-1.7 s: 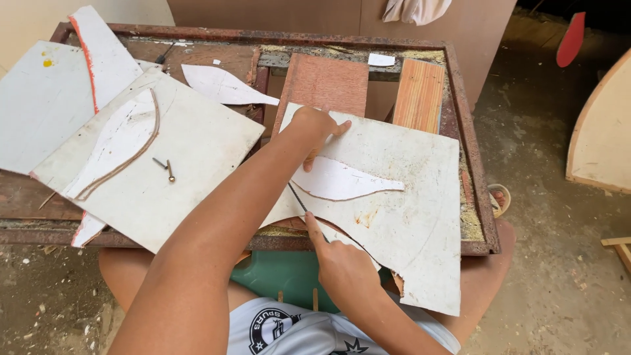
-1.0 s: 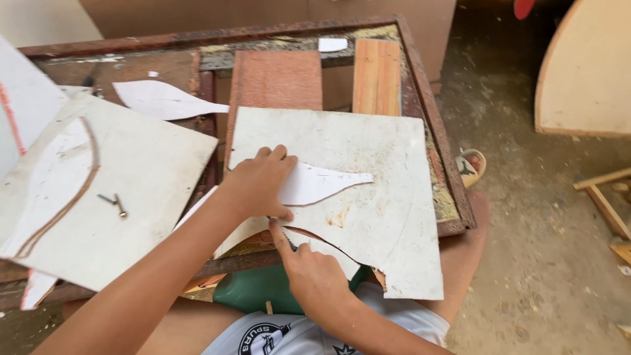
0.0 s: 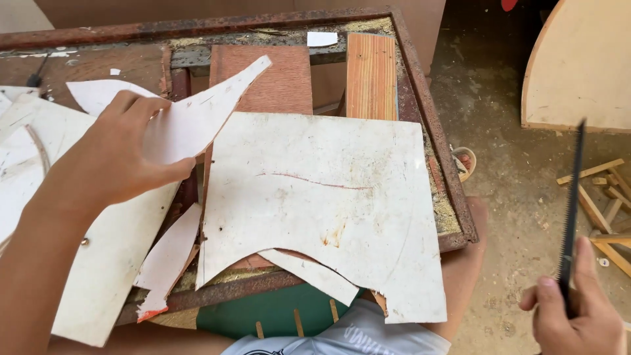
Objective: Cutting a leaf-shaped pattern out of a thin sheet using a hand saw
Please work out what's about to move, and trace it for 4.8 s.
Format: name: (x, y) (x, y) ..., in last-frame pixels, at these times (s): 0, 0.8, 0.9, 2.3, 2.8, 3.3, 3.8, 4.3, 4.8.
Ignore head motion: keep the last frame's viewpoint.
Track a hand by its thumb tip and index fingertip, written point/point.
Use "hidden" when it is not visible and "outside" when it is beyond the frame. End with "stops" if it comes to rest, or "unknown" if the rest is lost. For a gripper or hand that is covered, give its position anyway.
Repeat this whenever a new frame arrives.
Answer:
hand saw with red and black handle: (569, 237) (471, 208) (463, 203) (366, 182) (367, 179) (368, 178) stops
white leaf-shaped template: (192, 120) (284, 201) (283, 201) (294, 199) (293, 199) (300, 199) (293, 199) stops
left hand: (195, 163)/(168, 108) (275, 231)/(278, 177) (278, 232)/(279, 176) (233, 208)/(213, 188) (231, 202)/(216, 186) (228, 203)/(201, 174) (228, 204)/(217, 185) (228, 203)/(218, 185) (233, 205)/(239, 191)
right hand: (542, 280)/(584, 239) (454, 230)/(450, 225) (447, 223)/(443, 219) (364, 201)/(371, 192) (363, 199)/(369, 196) (365, 199)/(370, 195) (365, 199)/(370, 195) (363, 197)/(369, 193) (364, 197)/(374, 189)

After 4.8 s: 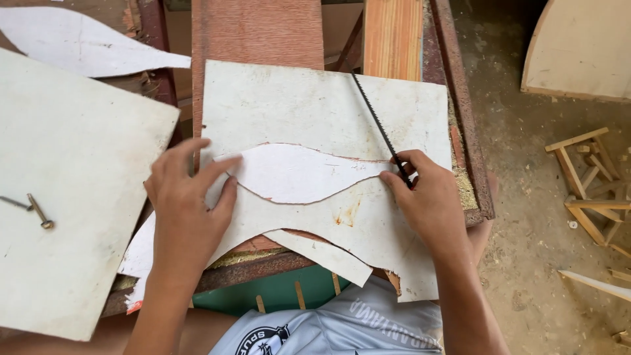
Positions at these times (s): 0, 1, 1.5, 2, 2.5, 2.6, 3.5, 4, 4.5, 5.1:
hand saw with red and black handle: (390, 148) (400, 155) (441, 261) (271, 228) (278, 226) (281, 227) (277, 221) (276, 221) (295, 232) (262, 222)
white leaf-shaped template: (301, 173) (304, 175) (310, 176) (312, 177) (316, 174) (315, 178) (313, 176) (311, 173) (316, 174) (310, 177)
left hand: (231, 183)/(238, 166) (245, 185)/(267, 180) (262, 184)/(286, 163) (262, 187)/(293, 159) (262, 185)/(315, 159) (261, 187)/(317, 163) (257, 181)/(310, 157) (253, 179)/(308, 156) (254, 179)/(309, 155) (258, 180)/(312, 159)
right hand: (382, 173)/(392, 164) (382, 174)/(406, 172) (462, 291)/(479, 254) (318, 289)/(282, 234) (320, 278)/(286, 230) (321, 274)/(289, 229) (336, 273)/(287, 221) (333, 277)/(284, 221) (346, 283)/(295, 229) (311, 267)/(274, 221)

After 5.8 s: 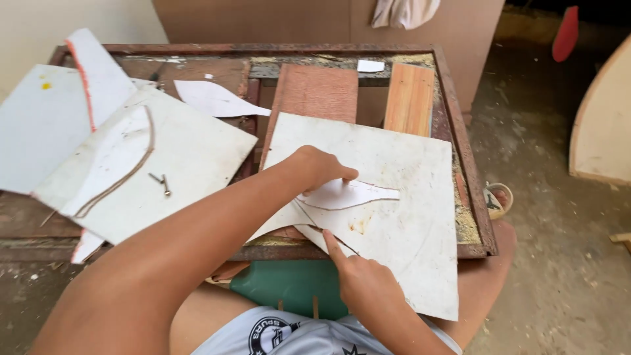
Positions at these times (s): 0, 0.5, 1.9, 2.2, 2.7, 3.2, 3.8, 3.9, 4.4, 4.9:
hand saw with red and black handle: (320, 230) (319, 226) (341, 244) (323, 229) (331, 235) (350, 228) (351, 226) (353, 227) (365, 231) (370, 229)
left hand: (301, 182)/(341, 182) (299, 192)/(342, 182) (298, 193)/(340, 183) (298, 192)/(341, 183) (300, 194)/(344, 185) (298, 201)/(342, 183) (297, 197)/(339, 180) (299, 202)/(341, 180) (297, 193)/(340, 182) (298, 192)/(339, 186)
right hand: (358, 275)/(326, 230) (356, 275)/(324, 230) (389, 293)/(349, 246) (370, 274)/(331, 232) (371, 276)/(340, 237) (408, 254)/(360, 227) (412, 248)/(362, 227) (408, 247)/(361, 228) (409, 256)/(372, 231) (419, 249)/(378, 229)

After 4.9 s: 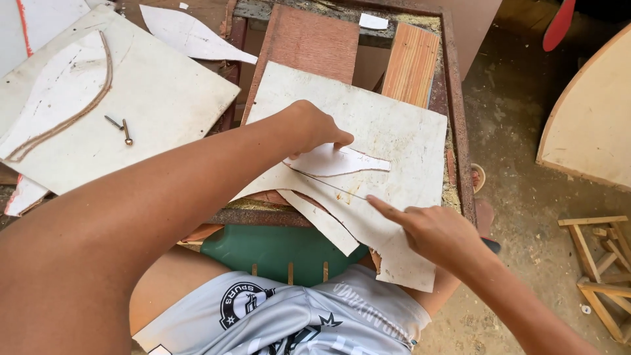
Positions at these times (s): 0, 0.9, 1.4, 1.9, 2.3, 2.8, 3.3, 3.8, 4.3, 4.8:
hand saw with red and black handle: (360, 197) (449, 160) (445, 107) (436, 104) (444, 134) (452, 117) (465, 110) (474, 102) (499, 124) (481, 188)
white leaf-shaped template: (328, 161) (325, 156) (314, 142) (278, 74) stops
thin white sheet with a curved cutout: (350, 173) (350, 173) (348, 166) (354, 175) (356, 182) (351, 160) (355, 147) (353, 144) (361, 157) (356, 178)
left hand: (286, 151)/(331, 149) (301, 173)/(330, 155) (311, 169)/(316, 157) (275, 178)/(252, 140) (252, 199)/(234, 166) (240, 146)/(234, 122) (246, 122)/(241, 95) (243, 116)/(237, 91) (240, 110)/(239, 85) (258, 104)/(268, 81)
right hand: (408, 220)/(369, 197) (472, 203)/(462, 170) (440, 135)/(448, 111) (428, 126)/(436, 107) (441, 139)/(445, 120) (440, 145)/(448, 122) (447, 135)/(451, 122) (455, 122)/(454, 127) (474, 157)/(474, 160) (458, 208)/(459, 213)

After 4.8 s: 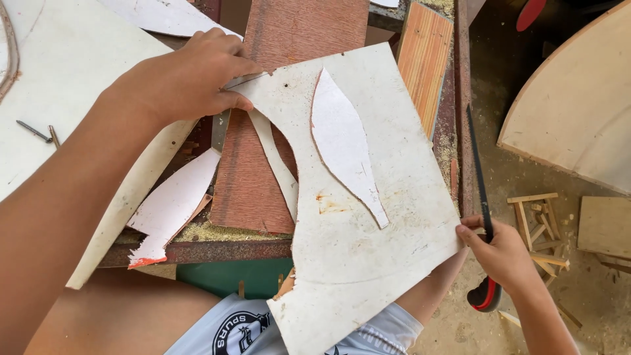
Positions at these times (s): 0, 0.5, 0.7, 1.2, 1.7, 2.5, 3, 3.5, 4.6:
hand saw with red and black handle: (485, 207) (481, 206) (514, 220) (366, 225) (346, 211) (337, 204) (342, 213) (348, 207) (419, 212)
white leaf-shaped template: (344, 145) (344, 145) (344, 145) (346, 161) (348, 160) (346, 160) (344, 161) (348, 161) (345, 155)
left hand: (247, 109)/(258, 76) (250, 113)/(267, 63) (301, 117)/(329, 103) (324, 121)/(346, 134) (325, 137)/(355, 134) (324, 135)/(352, 130) (322, 137)/(350, 132) (322, 129)/(351, 133) (356, 87)/(367, 75)
right hand: (461, 227)/(459, 229) (460, 227)/(459, 224) (496, 246)/(484, 241) (387, 280)/(378, 234) (376, 269)/(350, 220) (361, 257)/(341, 210) (374, 271)/(347, 219) (385, 273)/(350, 216) (409, 241)/(411, 234)

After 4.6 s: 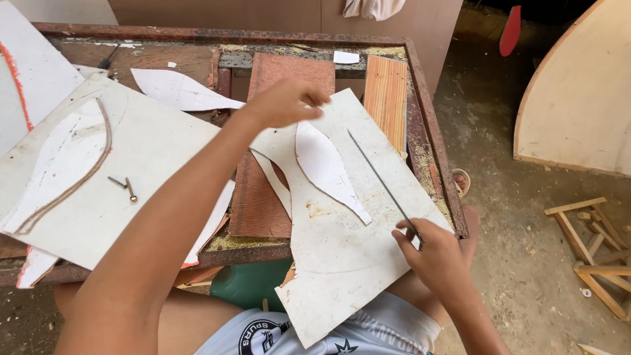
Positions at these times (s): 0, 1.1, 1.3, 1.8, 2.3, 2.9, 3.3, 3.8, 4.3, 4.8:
hand saw with red and black handle: (399, 208) (375, 193) (375, 190) (373, 189) (378, 189) (371, 192) stops
left hand: (320, 117)/(329, 109) (297, 140)/(297, 117) stops
right hand: (395, 234)/(397, 229) (372, 221)/(372, 204) (373, 220)/(372, 207) (371, 219)/(372, 208) (385, 220)/(375, 207) (365, 223)/(371, 208) (367, 221)/(369, 215) stops

